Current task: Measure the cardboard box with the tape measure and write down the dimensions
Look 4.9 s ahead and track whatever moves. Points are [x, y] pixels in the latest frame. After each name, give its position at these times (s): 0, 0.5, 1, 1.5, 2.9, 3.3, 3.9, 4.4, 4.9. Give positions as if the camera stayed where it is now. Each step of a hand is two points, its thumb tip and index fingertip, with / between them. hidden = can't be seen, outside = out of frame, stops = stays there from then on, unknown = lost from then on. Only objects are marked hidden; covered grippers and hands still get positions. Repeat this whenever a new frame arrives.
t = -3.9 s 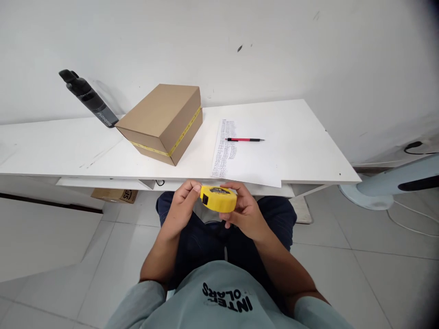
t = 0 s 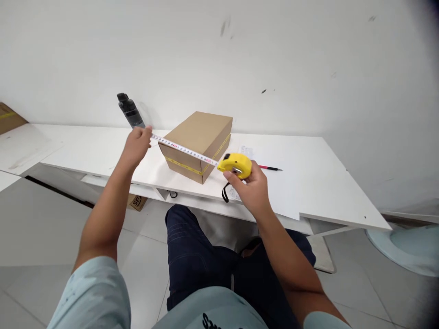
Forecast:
yellow tape measure: [236, 165] [257, 210] [274, 199] [227, 195] [251, 134] [251, 133] [222, 193] [221, 214] [228, 199]
cardboard box with yellow tape: [197, 144] [197, 144] [196, 144] [195, 153] [195, 153] [195, 153] [195, 153] [195, 153] [190, 156]
left hand: [155, 129]/[151, 140] [239, 202]/[234, 209] [191, 156]/[185, 144] [196, 215]/[199, 193] [158, 171]/[159, 160] [158, 170]/[159, 160] [175, 201]/[184, 206] [195, 218]/[201, 194] [146, 134]/[158, 139]
right hand: [222, 171]/[232, 167] [242, 219]/[250, 204] [262, 202]/[264, 193] [221, 208]/[220, 191] [248, 139]/[251, 130] [248, 139]/[250, 130] [234, 193]/[232, 184] [232, 218]/[222, 223] [232, 204]/[223, 209]

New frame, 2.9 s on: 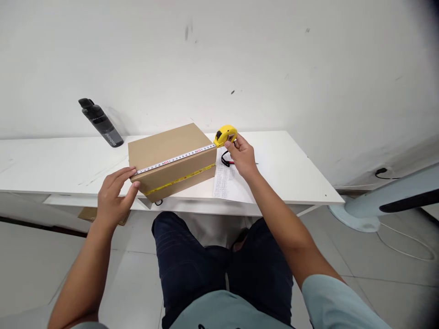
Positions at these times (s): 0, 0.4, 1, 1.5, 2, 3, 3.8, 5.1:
yellow tape measure: [226, 135] [226, 135] [206, 197] [207, 217] [213, 201] [186, 169] [201, 219] [231, 149]
cardboard box with yellow tape: [172, 161] [172, 161] [172, 161] [172, 161] [171, 163] [175, 155] [184, 163] [184, 163]
left hand: [136, 183]/[137, 171] [136, 182]/[136, 171] [158, 214]/[167, 217] [181, 228]/[184, 202] [119, 145]/[134, 148] [135, 181]/[148, 187] unknown
right hand: [224, 141]/[225, 131] [224, 141]/[225, 131] [216, 195]/[214, 186] [218, 220]/[210, 226] [217, 206]/[210, 211] [185, 180]/[179, 165] [217, 228]/[202, 211] [240, 151]/[231, 141]

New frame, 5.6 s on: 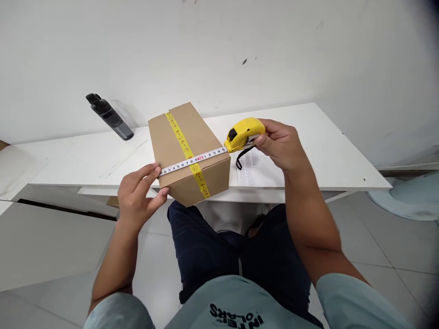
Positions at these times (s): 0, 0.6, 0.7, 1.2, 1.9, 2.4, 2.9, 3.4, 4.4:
yellow tape measure: [245, 134] [243, 130] [243, 131] [243, 129] [245, 213] [260, 206] [247, 136] [244, 140] [247, 139]
red and black pen: [257, 147] [257, 147] [257, 147] [257, 147] [257, 147] [257, 147] [265, 135] [276, 145] [273, 147]
left hand: [166, 186]/[162, 170] [167, 185]/[162, 171] [167, 185]/[162, 171] [167, 185]/[160, 171] [221, 236]/[226, 243] [273, 235]/[265, 189] [258, 137]/[245, 140] [256, 139]/[244, 149] [254, 139]/[246, 150]
right hand: [253, 139]/[242, 127] [255, 129]/[242, 130] [255, 129]/[242, 130] [255, 133]/[243, 125] [247, 226]/[240, 211] [279, 206]/[262, 212] [269, 134]/[269, 137] [267, 140]/[258, 158] [254, 151]/[270, 162]

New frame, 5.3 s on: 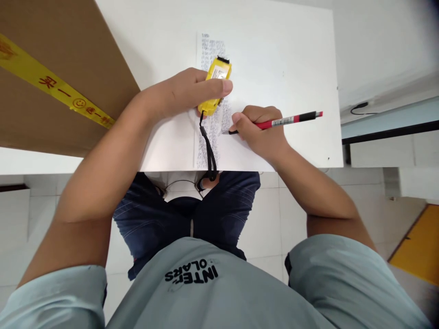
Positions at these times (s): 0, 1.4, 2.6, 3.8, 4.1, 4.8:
yellow tape measure: [215, 85] [216, 85] [187, 270] hidden hidden hidden
red and black pen: [274, 122] [278, 122] [217, 106] stops
left hand: [230, 89]/[211, 106] [231, 86]/[211, 105] [202, 269]/[188, 279] unknown
right hand: [227, 116]/[236, 135] [233, 112]/[238, 134] [193, 293]/[175, 235] unknown

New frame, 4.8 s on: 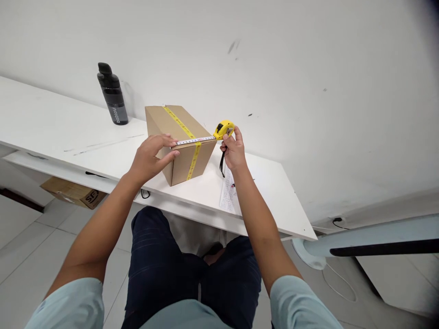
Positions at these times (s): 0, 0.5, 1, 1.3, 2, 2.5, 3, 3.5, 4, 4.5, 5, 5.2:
yellow tape measure: [224, 130] [235, 166] [247, 234] [250, 241] [232, 220] [230, 185] [255, 153] [249, 152] [251, 152] [224, 227] [213, 201] [241, 202]
cardboard box with yellow tape: [181, 144] [181, 144] [177, 136] [177, 145] [180, 156] [180, 156] [180, 156] [180, 156] [180, 156] [180, 156] [184, 158] [191, 159]
left hand: [177, 152]/[174, 148] [197, 187]/[203, 186] [228, 150]/[218, 132] [205, 149]/[199, 141] [164, 191]/[173, 179] [149, 187]/[150, 187] [127, 153]/[135, 144] [137, 156]/[135, 145] [137, 159]/[127, 155] [217, 246]/[223, 239] [148, 190]/[140, 174] [141, 191]/[140, 174]
right hand: [222, 135]/[231, 125] [235, 171]/[233, 159] [251, 240]/[241, 241] [253, 245]/[244, 249] [231, 227]/[228, 216] [225, 195]/[234, 172] [251, 160]/[256, 147] [245, 158]/[248, 142] [251, 159]/[255, 146] [224, 236]/[226, 215] [213, 203]/[211, 184] [243, 205]/[231, 183]

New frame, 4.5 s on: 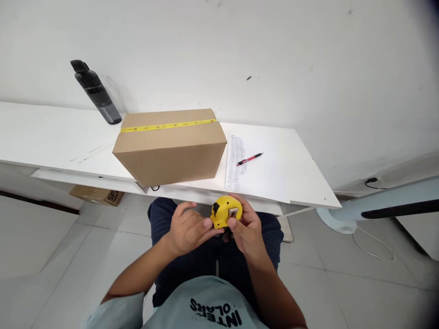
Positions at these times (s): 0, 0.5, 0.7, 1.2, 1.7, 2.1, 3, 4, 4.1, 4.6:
yellow tape measure: [226, 211] [215, 185] [243, 183] [264, 165] [267, 209] [232, 210] [222, 185] [229, 162] [218, 145] [230, 216]
cardboard box with yellow tape: [170, 146] [177, 147] [184, 147] [197, 159] stops
left hand: [221, 230]/[222, 224] [147, 186]/[139, 171] [137, 189]/[137, 172] [154, 192]/[150, 174] [219, 195]/[229, 201] [173, 112]/[176, 113] [189, 127]/[182, 130] [181, 121]/[171, 130] [170, 117]/[159, 124] [179, 185]/[186, 179]
right hand: [226, 220]/[229, 198] [213, 188]/[211, 168] [244, 186]/[231, 164] [266, 168]/[260, 144] [233, 228]/[319, 211] [228, 219]/[285, 217] [219, 190]/[232, 176] [216, 174]/[225, 164] [210, 156]/[216, 147] [229, 221]/[235, 211]

